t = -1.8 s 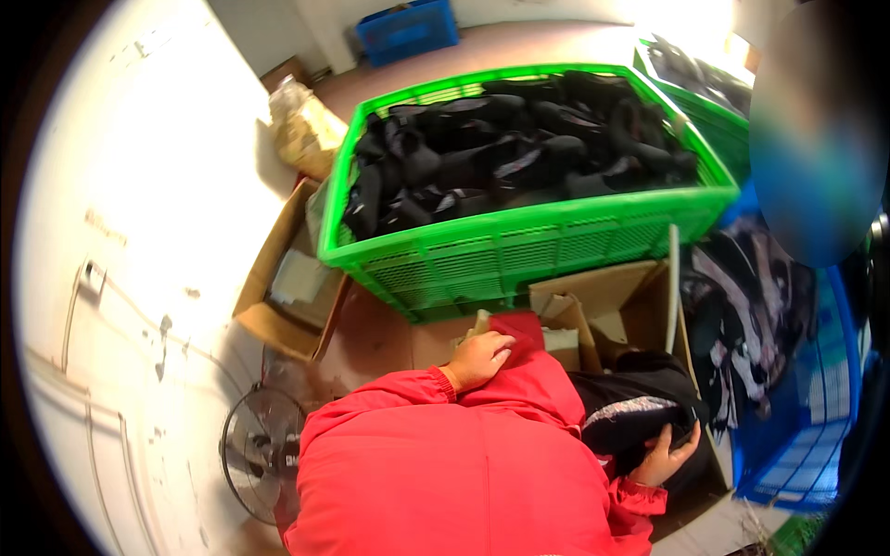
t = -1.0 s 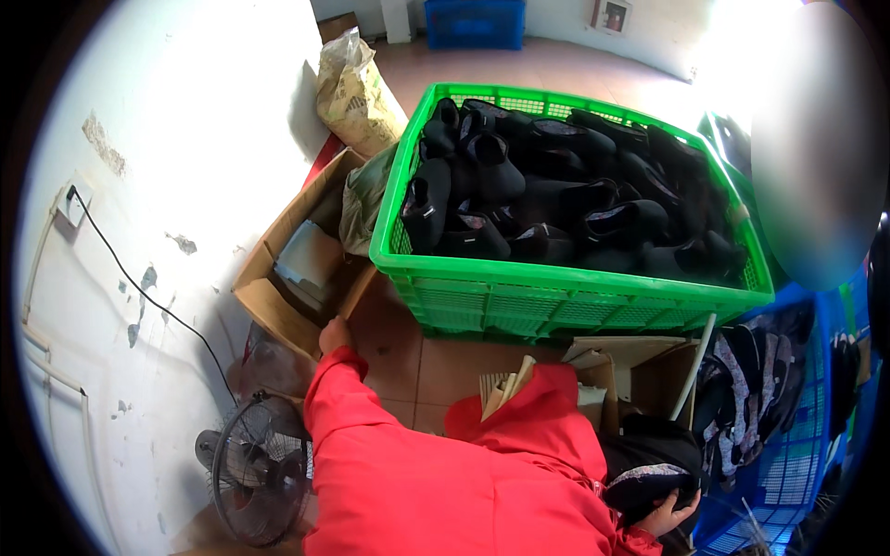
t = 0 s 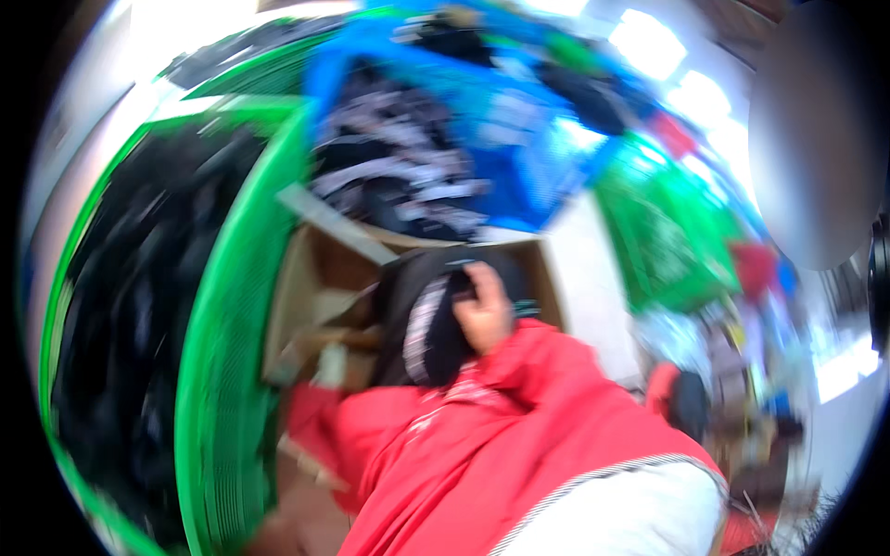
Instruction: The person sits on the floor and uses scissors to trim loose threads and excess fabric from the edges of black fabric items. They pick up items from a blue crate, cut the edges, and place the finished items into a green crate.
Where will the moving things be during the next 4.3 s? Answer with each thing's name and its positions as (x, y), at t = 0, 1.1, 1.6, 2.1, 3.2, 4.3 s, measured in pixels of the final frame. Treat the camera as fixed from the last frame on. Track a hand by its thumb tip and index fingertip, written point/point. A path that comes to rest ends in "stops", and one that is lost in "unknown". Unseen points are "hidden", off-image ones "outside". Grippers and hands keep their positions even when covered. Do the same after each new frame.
black fabric shoe with floral lining: (437, 327) (457, 338) hidden hidden (457, 285) (467, 283)
left hand: (182, 537)/(176, 539) (229, 301)/(211, 282) (686, 310)/(699, 266) (692, 246)/(705, 207) (453, 277)/(450, 270) (459, 272)/(457, 268)
right hand: (469, 297)/(474, 267) (464, 334)/(475, 292) (458, 346)/(466, 307) (477, 332)/(484, 303) (522, 320)/(517, 311) (496, 312)/(491, 295)

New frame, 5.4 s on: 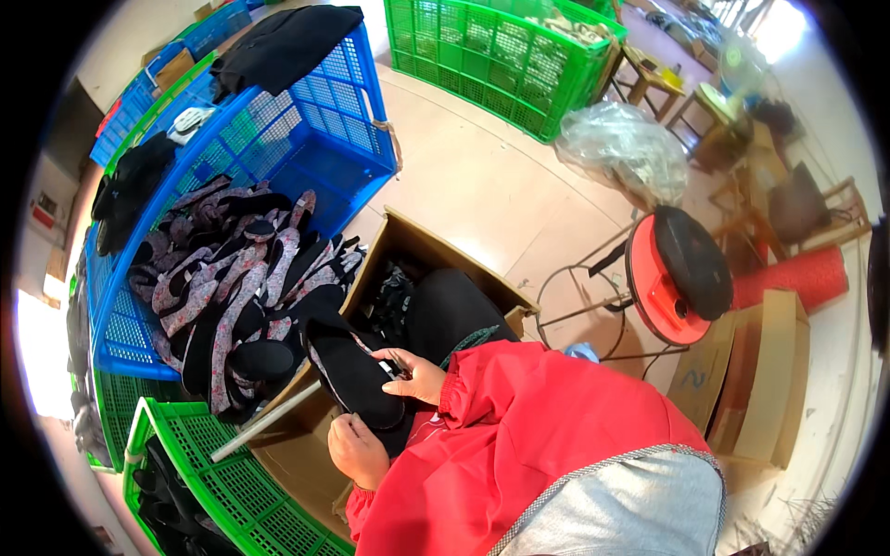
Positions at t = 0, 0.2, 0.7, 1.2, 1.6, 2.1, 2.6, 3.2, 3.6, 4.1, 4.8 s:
left hand: (352, 418)/(350, 422) (330, 432)/(331, 434) (337, 439)/(330, 433) (339, 431)/(335, 424) (344, 430)/(337, 419) (339, 430)/(330, 416) stops

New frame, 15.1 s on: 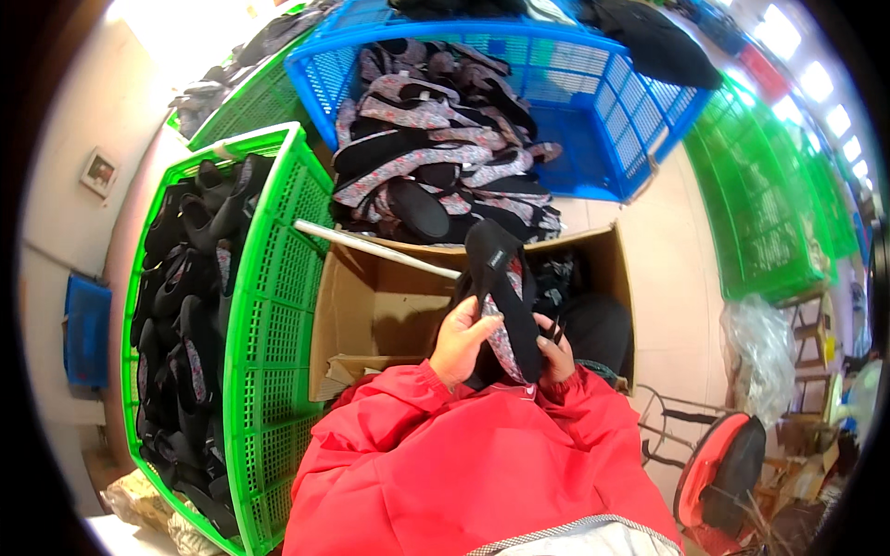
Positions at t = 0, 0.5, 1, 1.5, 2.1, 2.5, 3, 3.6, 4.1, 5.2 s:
black fabric shoe with floral lining: (501, 299) (500, 299) (475, 287) (467, 285) (477, 288) (479, 287) (479, 289) (480, 288) (474, 288) (547, 311)
small thread scissors: (555, 331) (564, 331) (580, 331) (540, 324) (579, 307) (563, 315) (549, 324) (554, 315) (539, 303) hidden
left hand: (498, 318)/(501, 300) (478, 303)/(481, 298) (465, 290)/(465, 290) (471, 298)/(471, 294) (500, 312)/(486, 308) (497, 304)/(486, 301) (493, 296)/(484, 292) (487, 297)/(478, 292) (481, 299)/(473, 302) (533, 303)/(552, 311)
right hand: (539, 339)/(528, 316) (542, 337)/(544, 314) (557, 337)/(556, 325) (513, 332)/(519, 314) (555, 302)/(556, 308) (558, 315)/(556, 301) (536, 333)/(539, 310) (540, 319)/(544, 300) (525, 294)/(518, 306) (549, 334)/(557, 320)

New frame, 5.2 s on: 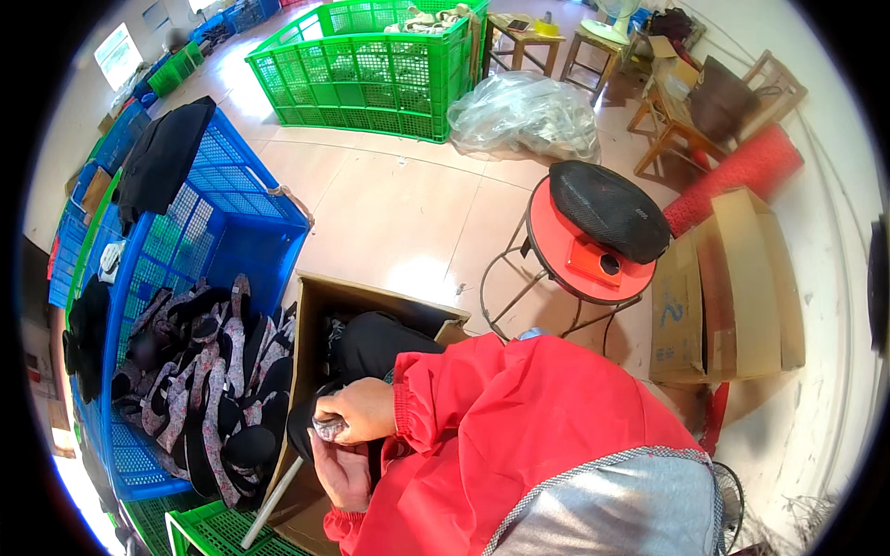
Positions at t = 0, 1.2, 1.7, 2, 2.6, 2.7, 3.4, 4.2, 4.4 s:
black fabric shoe with floral lining: (320, 424) (321, 435) (323, 435) (330, 440) (319, 447) (319, 448) (323, 462) (319, 446) (318, 443)
small thread scissors: hidden hidden (305, 399) (309, 402) (319, 418) (318, 417) (323, 424) stops
left hand: (311, 432)/(326, 412) (315, 450)/(303, 450) (330, 457)/(331, 459) (335, 461)/(333, 457) (343, 463)/(329, 465) (341, 465)/(327, 465) (312, 487)/(298, 473) (335, 462)/(313, 452) (315, 453)/(301, 449)
right hand: (336, 435)/(328, 419) (314, 436)/(314, 428) (312, 431)/(313, 424) (313, 430)/(314, 424) (313, 433)/(313, 424) (311, 434)/(313, 425) (330, 443)/(317, 423) (328, 425)/(317, 417) (331, 427)/(319, 421)

